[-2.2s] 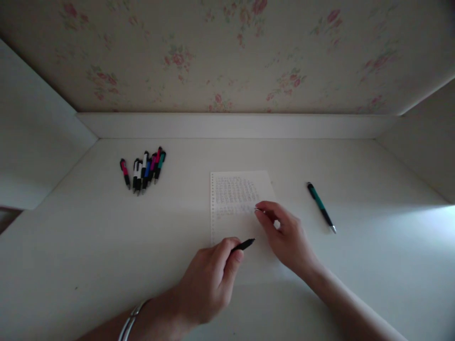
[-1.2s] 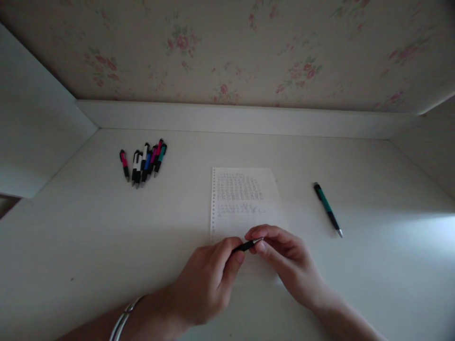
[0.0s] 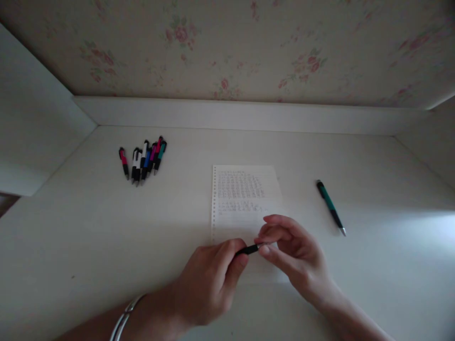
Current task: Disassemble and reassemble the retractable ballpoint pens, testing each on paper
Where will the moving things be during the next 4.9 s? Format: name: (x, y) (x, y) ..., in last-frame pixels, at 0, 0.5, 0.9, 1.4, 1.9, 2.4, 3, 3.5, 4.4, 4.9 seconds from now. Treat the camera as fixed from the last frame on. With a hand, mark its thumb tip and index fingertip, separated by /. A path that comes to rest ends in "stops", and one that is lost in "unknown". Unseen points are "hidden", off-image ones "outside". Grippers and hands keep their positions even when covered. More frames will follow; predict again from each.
pink and black pen: (246, 250) (247, 253) (249, 251) (256, 271) (267, 250) (318, 211) (310, 216) (291, 212) (291, 225) (269, 210)
left hand: (244, 258)/(249, 258) (245, 261)/(249, 260) (247, 263)/(255, 247) outside/(247, 306) outside/(272, 293) (258, 283)/(248, 289) (258, 283)/(249, 288) (257, 280)/(248, 288) (256, 274)/(260, 267) (257, 279)/(261, 272)
right hand: (262, 248)/(266, 218) (259, 248)/(268, 219) (264, 238)/(280, 230) (274, 230)/(280, 215) (271, 253)/(260, 238) (308, 204)/(304, 202) (294, 208)/(296, 206) (287, 238)/(288, 194) (268, 255)/(279, 216) (239, 194)/(245, 208)

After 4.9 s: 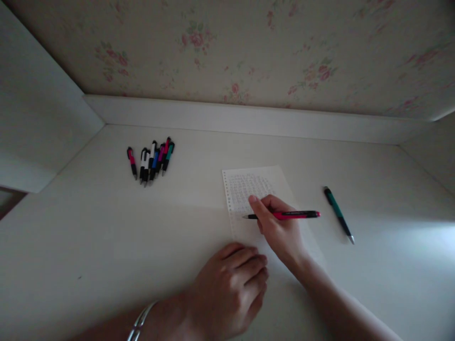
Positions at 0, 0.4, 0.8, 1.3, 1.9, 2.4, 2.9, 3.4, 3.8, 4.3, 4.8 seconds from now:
pink and black pen: (282, 215) (275, 213) (275, 213) (277, 213) (295, 212) (292, 272) (289, 272) (341, 237) (333, 198) (328, 202) (328, 203)
sheet of lined paper with writing: (259, 227) (257, 225) (257, 225) (257, 225) (257, 225) (269, 226) stops
left hand: (268, 286)/(272, 278) (268, 286)/(272, 276) (268, 286)/(273, 275) (268, 286)/(273, 276) (267, 286)/(274, 277) (293, 338)/(295, 290) (292, 335)/(300, 297) (274, 312)/(280, 265) (276, 298)/(282, 267) (273, 287)/(281, 268) (271, 288)/(280, 269)
right hand: (250, 198)/(256, 213) (253, 207)/(255, 215) (254, 206)/(255, 215) (255, 207)/(257, 216) (271, 191)/(268, 193) (271, 241)/(281, 253) (268, 247)/(276, 258) (305, 228)/(300, 222) (327, 205)/(330, 195) (325, 207)/(322, 200) (326, 205)/(323, 202)

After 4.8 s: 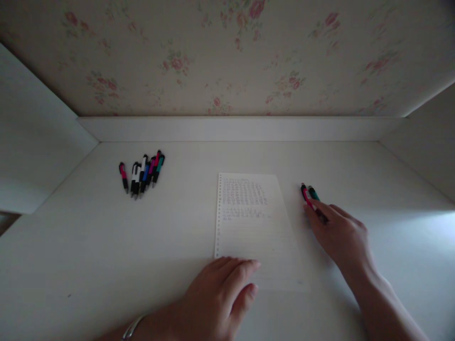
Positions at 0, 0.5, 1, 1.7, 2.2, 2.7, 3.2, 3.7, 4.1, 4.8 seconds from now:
teal and black pen: (159, 169) (159, 169) (159, 169) (163, 165) (186, 166) (258, 249) (226, 244) (226, 242) (216, 247) (225, 252)
left hand: (253, 289)/(262, 270) (241, 269)/(252, 269) (160, 174)/(155, 175) (162, 173)/(154, 181) (181, 179)/(179, 191) (256, 251)/(257, 274) (248, 266)/(243, 261) (244, 252)/(239, 248) (244, 250)/(231, 250) (257, 258)/(244, 258)
right hand: (308, 204)/(307, 201) (304, 206)/(303, 200) (271, 229)/(266, 226) (272, 227)/(265, 227) (270, 229)/(262, 220) (269, 232)/(258, 225) (272, 237)/(264, 241) (273, 223)/(267, 225) (266, 233)/(261, 236) (257, 257)/(262, 281)

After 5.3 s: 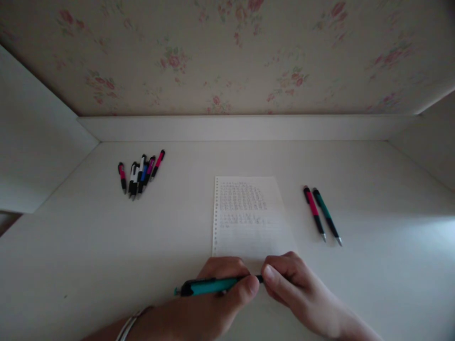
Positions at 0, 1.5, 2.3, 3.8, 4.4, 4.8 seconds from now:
teal and black pen: (222, 284) (223, 262) (221, 253) (225, 261) (220, 254) (220, 259)
silver pen tip cone: hidden (263, 257) (260, 253) (254, 229) stops
black pen grip sleeve: hidden hidden hidden (255, 253) (254, 240) (255, 239)
left hand: (257, 276)/(242, 305) (242, 255)/(235, 281) (240, 247)/(231, 272) (245, 258)/(232, 282) (234, 249)/(239, 267) (242, 253)/(244, 271)
right hand: (258, 265)/(281, 299) (259, 260)/(256, 260) (266, 256)/(259, 259) (266, 258)/(261, 256) (264, 244)/(259, 243) (278, 252)/(275, 256)

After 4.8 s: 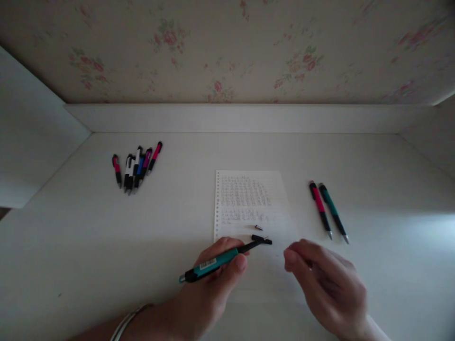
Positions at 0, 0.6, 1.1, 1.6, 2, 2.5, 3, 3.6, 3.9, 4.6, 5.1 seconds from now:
teal and black pen: (222, 260) (258, 276) (274, 265) (274, 265) (271, 263) (271, 266) (267, 265) (268, 268) (265, 269) (265, 269) (264, 275)
left hand: (246, 254)/(248, 272) (270, 309)/(269, 277) (269, 294)/(260, 294) (271, 295)/(259, 302) (263, 289)/(273, 264) (257, 277)/(261, 295) (259, 280)/(257, 286) (258, 279)/(257, 290) (261, 286)/(262, 273) (253, 274)/(267, 262) (269, 301)/(260, 280)
right hand: (285, 252)/(282, 257) (282, 249)/(272, 237) (298, 245)/(299, 215) (278, 248)/(270, 253) (285, 245)/(274, 244) (280, 246)/(271, 249) (277, 249)/(272, 253) (276, 250)/(269, 255) (277, 249)/(270, 256) (278, 250)/(270, 257) (277, 253)/(269, 261)

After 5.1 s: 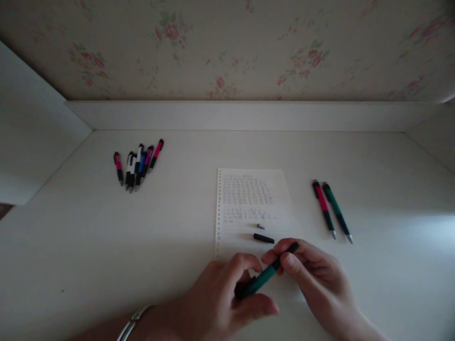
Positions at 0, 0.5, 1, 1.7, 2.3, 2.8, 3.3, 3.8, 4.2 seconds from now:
teal and black pen: (266, 275) (268, 270) (269, 271) (267, 261) (266, 264) (264, 264) (261, 266) (260, 271) (266, 267)
left hand: (271, 300)/(261, 279) (264, 283)/(277, 282) (270, 296)/(269, 279) (253, 270)/(266, 265) (248, 263)/(257, 264) (258, 273)/(265, 277) (253, 275)/(271, 258) (261, 284)/(278, 269) (258, 277)/(264, 287)
right hand: (280, 252)/(272, 260) (282, 250)/(273, 257) (283, 250)/(273, 255) (288, 252)/(279, 251) (288, 253)/(274, 249) (286, 254)/(271, 245) (282, 257)/(275, 239) (276, 272)/(276, 263) (287, 262)/(285, 249)

